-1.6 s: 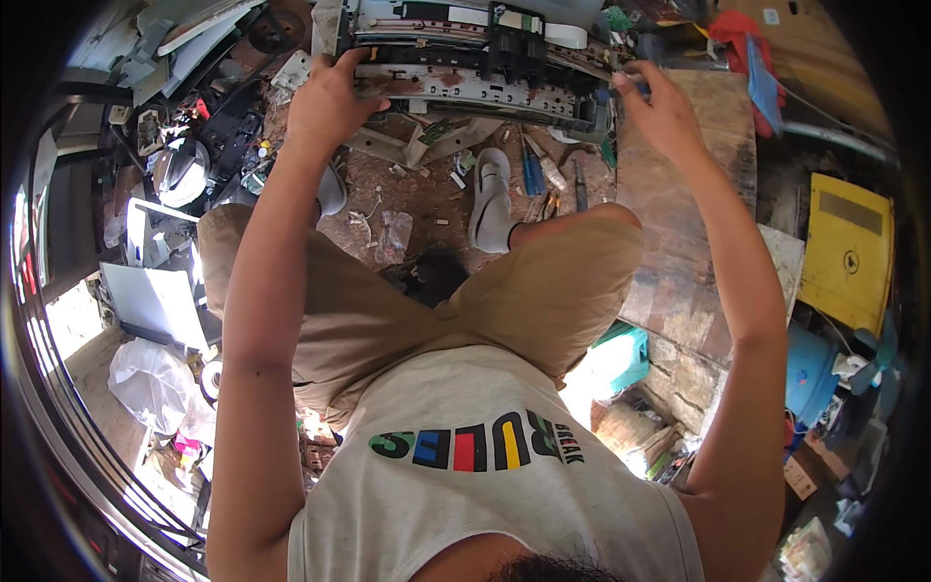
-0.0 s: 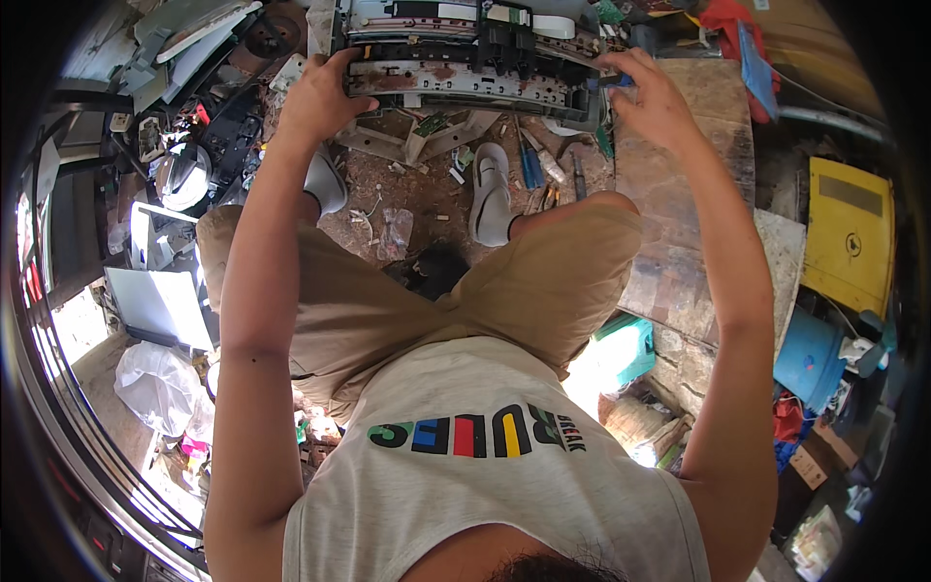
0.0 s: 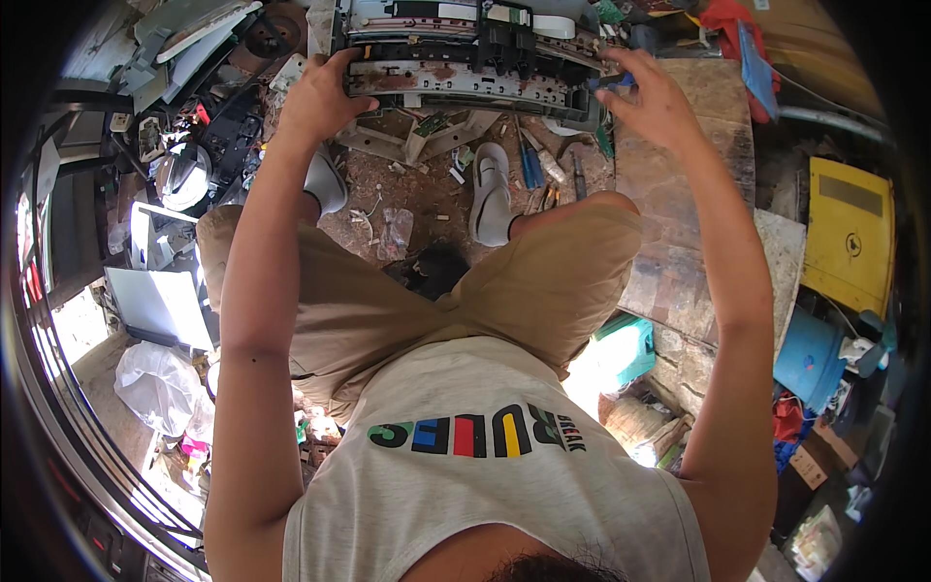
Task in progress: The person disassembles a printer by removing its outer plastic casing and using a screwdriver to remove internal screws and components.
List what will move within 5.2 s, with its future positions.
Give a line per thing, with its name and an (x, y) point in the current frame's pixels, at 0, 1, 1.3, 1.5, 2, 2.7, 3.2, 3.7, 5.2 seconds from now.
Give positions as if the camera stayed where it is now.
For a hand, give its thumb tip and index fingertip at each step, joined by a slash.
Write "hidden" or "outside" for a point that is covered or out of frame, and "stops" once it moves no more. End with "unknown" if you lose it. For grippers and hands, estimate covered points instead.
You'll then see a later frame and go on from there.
blue-handled screwdriver: (608, 83) (620, 84) (540, 82) (539, 74) (449, 55) (409, 57) (420, 43) (425, 53) (393, 60)
left hand: (369, 101)/(356, 48) (396, 81)/(382, 40) (444, 111)/(447, 86) (437, 102)/(437, 90) (344, 90)/(323, 55) (368, 100)/(326, 65) (379, 96)/(335, 69) (394, 90)/(340, 70) (410, 63)/(407, 44)
right hand: (611, 80)/(606, 53) (643, 94)/(631, 75) (575, 83)/(558, 63) (572, 75)/(558, 55) (475, 52)/(463, 38) (437, 53)/(414, 48) (431, 40)/(425, 25) (426, 48)/(455, 55) (402, 51)/(396, 42)

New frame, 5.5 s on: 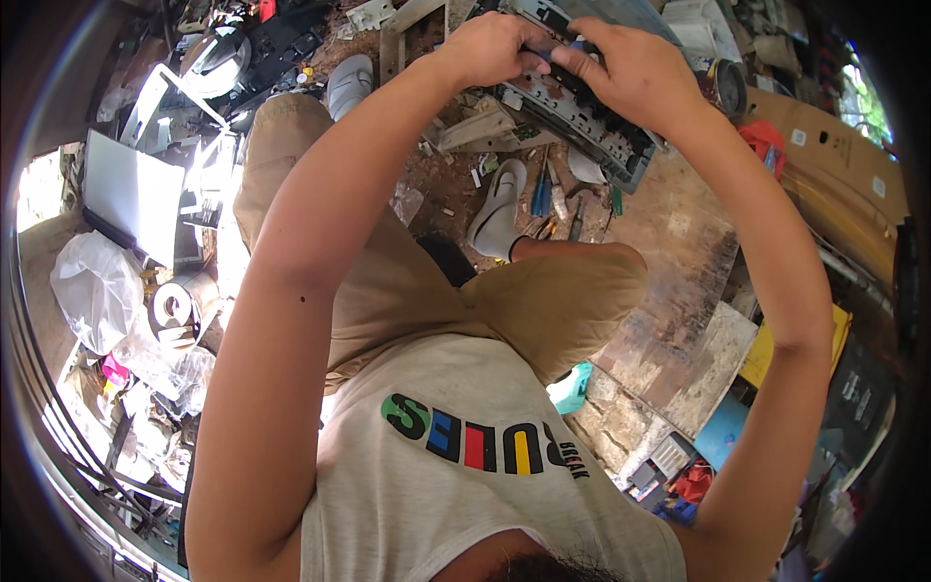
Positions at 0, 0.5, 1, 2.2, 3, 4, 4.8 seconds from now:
blue-handled screwdriver: (544, 55) (556, 54) (561, 50) (578, 33) (543, 46) (530, 51) (504, 36)
left hand: (544, 70)/(540, 53) (536, 61)/(542, 50) (545, 67)/(557, 48) (466, 33)/(464, 23) (433, 29)/(434, 14) (479, 80)/(450, 59) (475, 72)/(450, 60)
right hand: (560, 54)/(572, 33) (566, 64)/(567, 47) (569, 57)/(563, 35) (607, 36)/(604, 30) (553, 39)/(560, 31) (542, 43)/(557, 61) (537, 55)/(513, 43)

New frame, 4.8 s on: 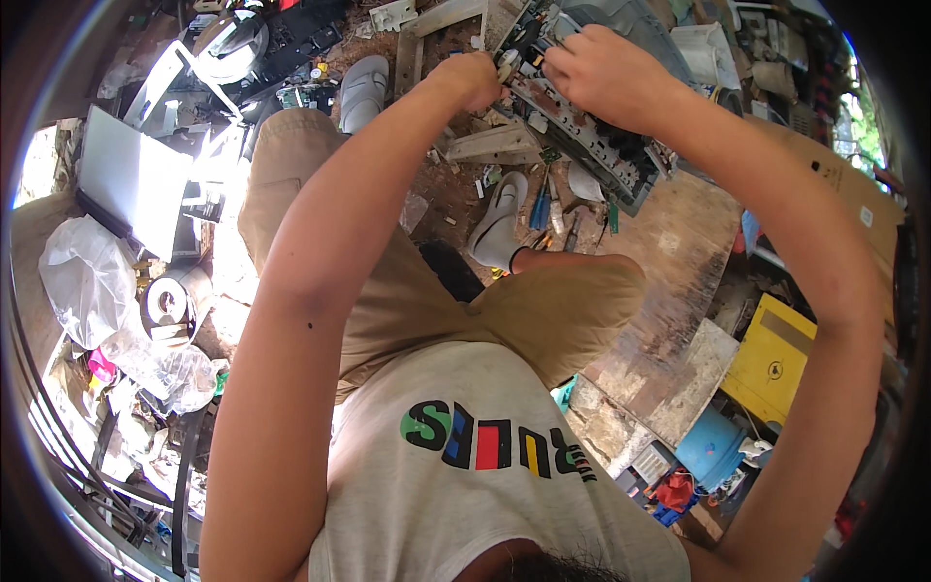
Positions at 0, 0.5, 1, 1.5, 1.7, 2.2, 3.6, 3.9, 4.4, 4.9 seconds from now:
blue-handled screwdriver: (547, 63) (553, 74) (555, 68) (562, 68) (564, 74) (579, 61) (576, 75) (578, 76) (663, 192) (674, 238)
long perforated metal plate: (573, 122) (573, 122) (573, 122) (573, 122) (573, 122) (573, 122) (573, 122) (573, 122) (592, 142) (591, 140)
left hand: (503, 90)/(478, 74) (517, 102)/(471, 60) (522, 68)/(532, 63) (541, 74)/(550, 50) (559, 89)/(572, 76) (558, 90)/(552, 60) (546, 87)/(554, 60) (523, 42)/(512, 24) (559, 134)/(557, 122) (552, 142)/(583, 101)
right hand: (576, 86)/(555, 71) (582, 82)/(594, 77) (581, 65)/(600, 58) (568, 68)/(590, 68) (578, 81)/(608, 81) (586, 70)/(594, 57) (585, 76)/(573, 35) (599, 88)/(596, 58) (678, 204)/(675, 186) (670, 236)/(673, 222)

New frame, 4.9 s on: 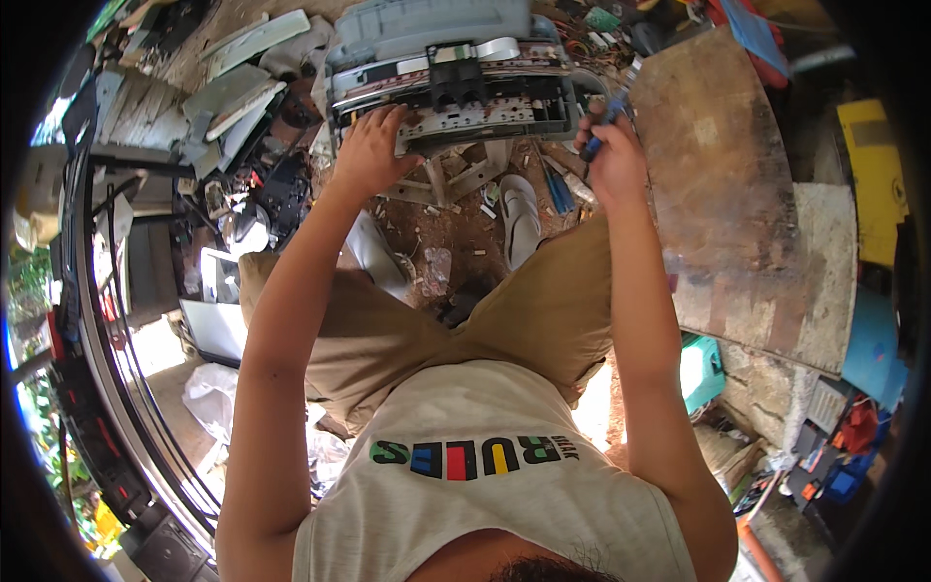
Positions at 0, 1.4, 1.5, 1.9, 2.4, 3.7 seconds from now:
blue-handled screwdriver: (607, 119) (597, 110) (587, 102) (586, 127) (583, 122) hidden
long perforated metal plate: (460, 116) (168, 158) (162, 201) (301, 339) (301, 353) hidden
left hand: (415, 153)/(402, 107) (176, 195)/(149, 178) (182, 248)/(156, 242) (328, 341)/(316, 357) (330, 354)/(318, 368) outside
right hand: (598, 122)/(590, 105) (584, 102)/(581, 96) (574, 101)/(572, 96) stops

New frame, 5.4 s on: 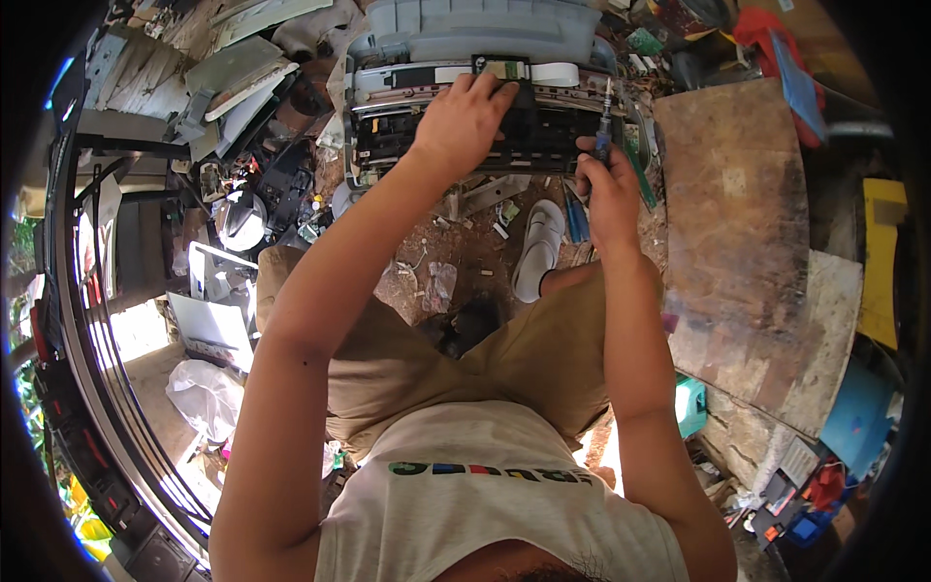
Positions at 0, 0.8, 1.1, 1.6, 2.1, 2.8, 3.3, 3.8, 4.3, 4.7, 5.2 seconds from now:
blue-handled screwdriver: (604, 134) (598, 134) (580, 131) (575, 127) (578, 135) (587, 135) (570, 52) (614, 142) (605, 131) (600, 126) (587, 124)
left hand: (494, 134)/(512, 84) (472, 152)/(450, 117) (496, 138)/(468, 99) (492, 135)/(469, 103) (494, 133)/(473, 102) (423, 97)/(419, 78) (362, 110)/(344, 92) (487, 138)/(471, 103) (458, 101)/(437, 76) (364, 96)/(340, 76) (363, 103)/(353, 89)
right hand: (581, 156)/(577, 141) (576, 155)/(571, 144) (562, 153)/(557, 141) (556, 149)/(554, 137) (562, 151)/(556, 140) (571, 151)/(564, 132) (595, 75)/(586, 48) (625, 148)/(624, 130) (614, 133)/(614, 119) (612, 121)/(615, 115) (608, 125)/(607, 119)

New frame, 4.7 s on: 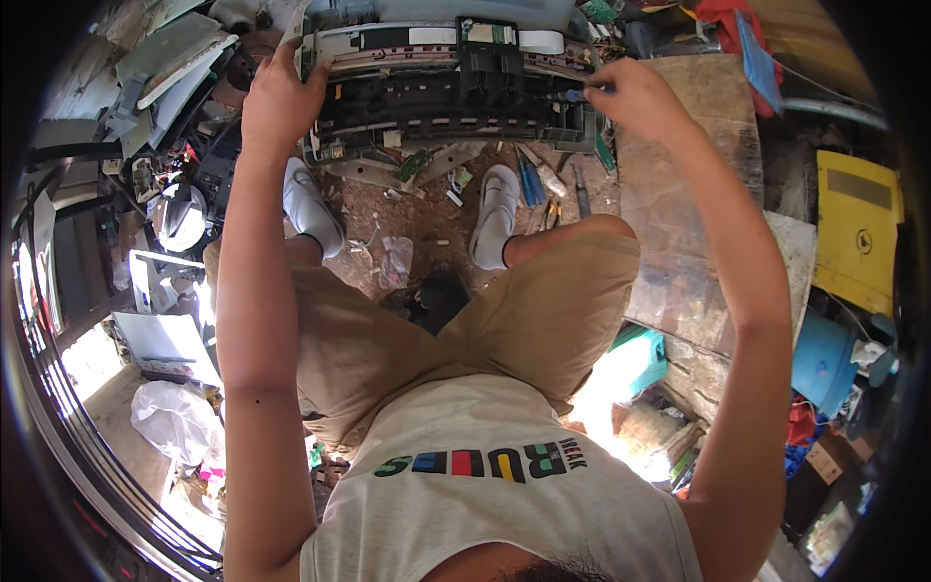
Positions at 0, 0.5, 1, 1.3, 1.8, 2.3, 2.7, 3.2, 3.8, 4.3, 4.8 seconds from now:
blue-handled screwdriver: (579, 95) (565, 92) (566, 84) (565, 82) (570, 80) (572, 84) (593, 84) (567, 111) (465, 57) (589, 105) (577, 90)
black printer cartridge carriage: (490, 64) (490, 64) (490, 64) (490, 64) (490, 64) (490, 64) (490, 64) (490, 64) (490, 64) (488, 65) (527, 70)
left hand: (325, 59)/(298, 39) (324, 68)/(311, 53) (324, 66)/(308, 51) (323, 66)/(307, 51) (327, 66)/(309, 51) (327, 66)/(307, 52) (330, 56)/(306, 34) (463, 182)/(446, 162) (342, 98)/(313, 80) (462, 101)/(445, 55) (491, 121)/(488, 91)
right hand: (593, 91)/(593, 85) (588, 94)/(585, 88) (569, 72)/(579, 65) (572, 78)/(568, 56) (572, 72)/(563, 46) (580, 77)/(572, 43) (603, 83)/(599, 69) (592, 117)/(590, 99) (477, 55)/(476, 40) (604, 112)/(606, 98) (592, 99)/(594, 81)

